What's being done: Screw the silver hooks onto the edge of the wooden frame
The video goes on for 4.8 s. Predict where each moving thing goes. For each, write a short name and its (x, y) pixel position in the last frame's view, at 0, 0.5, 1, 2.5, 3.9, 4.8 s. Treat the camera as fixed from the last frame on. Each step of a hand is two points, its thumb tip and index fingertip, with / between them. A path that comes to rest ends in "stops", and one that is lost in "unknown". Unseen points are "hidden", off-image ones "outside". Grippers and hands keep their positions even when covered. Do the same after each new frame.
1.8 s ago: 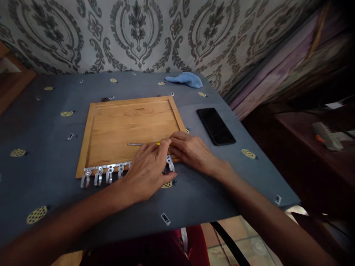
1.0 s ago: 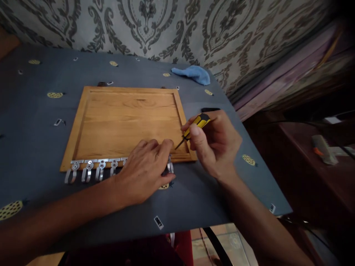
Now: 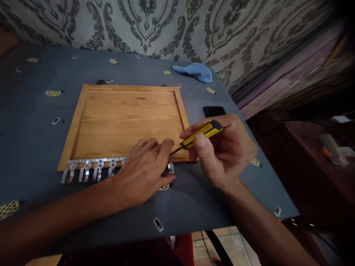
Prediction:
right hand: (191, 136)/(194, 135) (183, 144)/(180, 137) (184, 143)/(178, 127) (172, 146)/(189, 146) (180, 153)/(183, 154) (174, 144)/(185, 145)

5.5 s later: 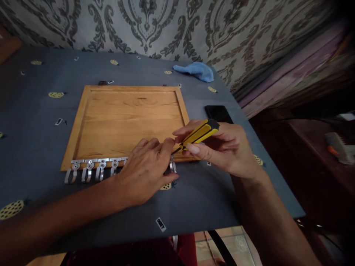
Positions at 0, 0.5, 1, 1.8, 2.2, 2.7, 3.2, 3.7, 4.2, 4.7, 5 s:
yellow and black screwdriver: (195, 137) (194, 135) (194, 137) (206, 135) (196, 137) (194, 136) (197, 140) (212, 136) (201, 138) (195, 141) (195, 142)
right hand: (183, 148)/(178, 141) (175, 147)/(181, 145) (173, 146)/(183, 151) (185, 139)/(194, 145) (174, 145)/(186, 149) (177, 145)/(176, 139) (178, 148)/(184, 147) (191, 137)/(196, 142) (177, 145)/(187, 145) (178, 150)/(181, 149) (182, 154)/(183, 153)

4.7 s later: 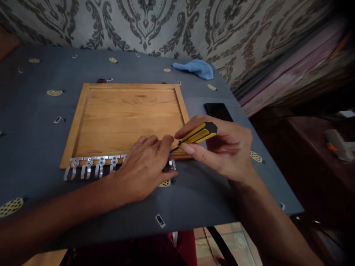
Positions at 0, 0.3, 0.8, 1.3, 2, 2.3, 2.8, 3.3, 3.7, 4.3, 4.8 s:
yellow and black screwdriver: (194, 137) (193, 138) (193, 135) (199, 130) (193, 134) (196, 139) (195, 135) (201, 135) (194, 136) (192, 134) (192, 133)
right hand: (177, 146)/(180, 145) (180, 150)/(182, 149) (171, 145)/(188, 147) (177, 139)/(191, 142) (174, 147)/(182, 144) (181, 150)/(179, 146) (173, 148)/(184, 144) (177, 145)/(189, 146) (171, 148)/(183, 147) (181, 144)/(184, 144) (172, 143)/(193, 144)

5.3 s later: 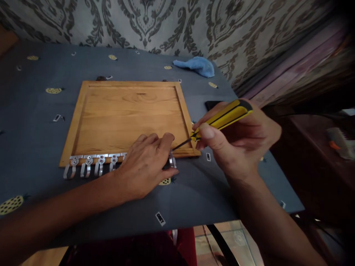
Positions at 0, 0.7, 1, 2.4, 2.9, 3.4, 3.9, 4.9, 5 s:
yellow and black screwdriver: (212, 124) (195, 129) (194, 136) (192, 123) (220, 120) (200, 124) (193, 127) (176, 149) (174, 149)
right hand: (196, 126)/(205, 134) (173, 144)/(188, 139) (180, 150)/(181, 149) (171, 135)/(185, 142) (195, 124)/(200, 131) (178, 138)/(187, 138) (171, 142)/(182, 142) (191, 106)/(205, 148) (185, 118)/(211, 151)

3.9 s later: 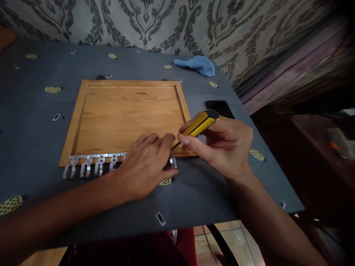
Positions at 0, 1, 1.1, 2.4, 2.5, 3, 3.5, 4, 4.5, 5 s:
yellow and black screwdriver: (195, 127) (178, 149) (176, 150) (199, 137) (199, 138) (211, 130) (203, 126) (200, 123) (197, 122) (198, 119)
left hand: (174, 169)/(172, 147) (174, 168)/(172, 148) (174, 168)/(172, 148) (174, 170)/(171, 150) (173, 171)/(170, 150) (213, 136)/(251, 126) (202, 130)/(223, 125) (204, 126)/(210, 124) (211, 127)/(200, 121) (215, 127)/(203, 119)
right hand: (172, 142)/(183, 143) (194, 105)/(207, 148) (187, 118)/(213, 152) (171, 144)/(175, 153) (173, 142)/(175, 156) (178, 142)/(181, 154) (173, 173)/(169, 150) stops

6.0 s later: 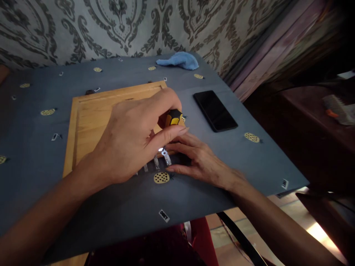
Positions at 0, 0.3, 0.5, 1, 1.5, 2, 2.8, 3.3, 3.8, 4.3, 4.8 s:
yellow and black screwdriver: (172, 121) (173, 122) (173, 124) (171, 123) (168, 125) (142, 110) (148, 126) (158, 128) (162, 131) (169, 131) (170, 130)
left hand: (184, 123)/(179, 119) (178, 125)/(181, 122) (175, 126)/(185, 125) (179, 126)/(178, 123) (178, 126)/(171, 124) (149, 101)/(144, 96) (151, 121)/(153, 107) (162, 127)/(171, 115) (164, 131)/(175, 121) (170, 131)/(187, 123) (169, 132)/(187, 125)

